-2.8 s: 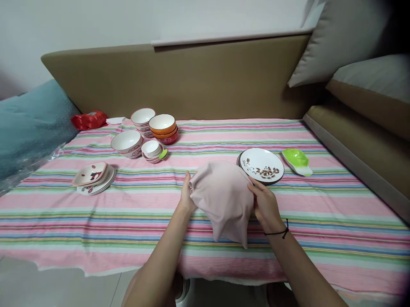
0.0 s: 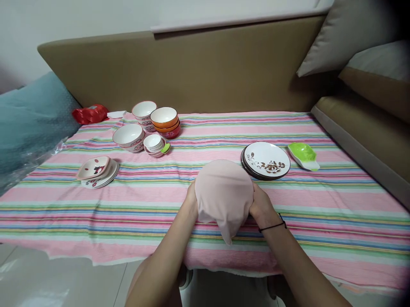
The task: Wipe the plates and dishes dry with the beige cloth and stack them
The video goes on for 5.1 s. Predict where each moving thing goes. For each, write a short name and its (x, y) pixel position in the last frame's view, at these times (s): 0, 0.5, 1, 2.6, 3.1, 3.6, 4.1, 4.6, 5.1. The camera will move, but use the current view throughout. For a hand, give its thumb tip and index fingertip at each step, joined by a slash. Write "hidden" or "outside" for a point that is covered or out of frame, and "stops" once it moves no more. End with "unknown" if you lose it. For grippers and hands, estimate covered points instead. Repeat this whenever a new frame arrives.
beige cloth: (224, 194) (225, 195) (226, 194) (226, 192) (230, 192) (227, 192) (219, 202) (216, 207) (207, 228)
left hand: (207, 175)/(208, 177) (206, 178)/(203, 184) unknown
right hand: (244, 175)/(239, 179) (251, 173)/(246, 177) (249, 174)/(246, 179) (255, 174)/(252, 182) (248, 177)/(250, 178) (246, 177)/(246, 175) (239, 184)/(241, 184) (237, 184)/(237, 179) (214, 223)/(205, 217)

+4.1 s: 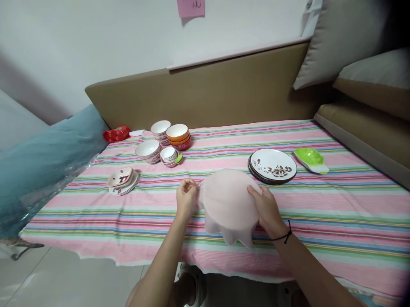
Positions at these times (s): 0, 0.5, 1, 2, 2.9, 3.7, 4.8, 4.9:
beige cloth: (229, 203) (227, 209) (219, 225) outside (250, 218) hidden hidden (236, 223)
left hand: (199, 188)/(197, 184) (190, 199)/(190, 197) (193, 201)/(197, 202) (188, 231)/(191, 230) (194, 240)/(202, 242) (191, 228)/(198, 227) (188, 216)/(196, 215) (191, 216)/(199, 213)
right hand: (247, 185)/(250, 186) (245, 187)/(246, 182) (225, 218)/(217, 216) (271, 295)/(250, 275) (227, 227)/(235, 202) unknown

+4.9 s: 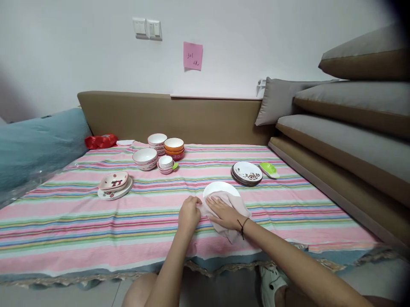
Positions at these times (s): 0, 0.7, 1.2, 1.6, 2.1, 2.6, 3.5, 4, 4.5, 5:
beige cloth: (229, 213) (228, 210) (230, 215) (233, 219) (227, 213) (228, 210) (235, 216) stops
left hand: (194, 209)/(201, 206) (192, 209)/(197, 217) (191, 212)/(195, 216) (193, 210)/(198, 215) (195, 207)/(200, 213) (194, 205)/(198, 216) (204, 219)/(207, 203) stops
right hand: (211, 221)/(206, 209) (208, 201)/(212, 188) unknown

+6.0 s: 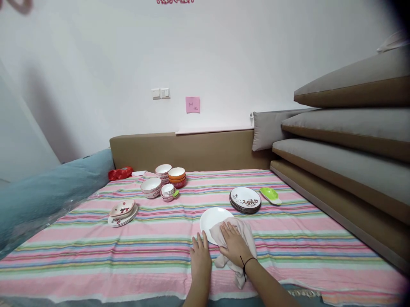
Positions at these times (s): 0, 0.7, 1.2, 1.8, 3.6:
beige cloth: (235, 247) (236, 246) (238, 249) (262, 276) outside
plain white plate: (217, 223) (217, 223) (219, 224) (236, 278) outside
left hand: (200, 249)/(204, 232) (203, 250)/(206, 232) (201, 250)/(198, 235) (226, 278)/(228, 264) outside
right hand: (222, 248)/(220, 226) (223, 247)/(222, 227) (226, 248)/(216, 238) (257, 247)/(250, 233) outside/(235, 276)

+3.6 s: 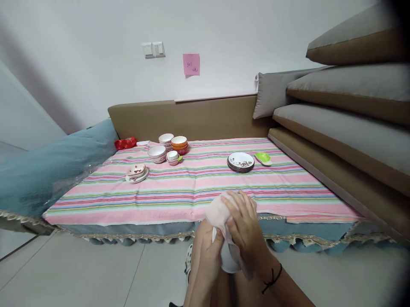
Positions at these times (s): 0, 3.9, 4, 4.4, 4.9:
beige cloth: (227, 217) hidden (234, 209) (235, 183) (281, 190)
plain white plate: (229, 252) (220, 193) (220, 184) (211, 187) hidden
left hand: (220, 227)/(227, 218) (203, 192)/(207, 192) (202, 189)/(206, 190) (199, 185)/(205, 180) unknown

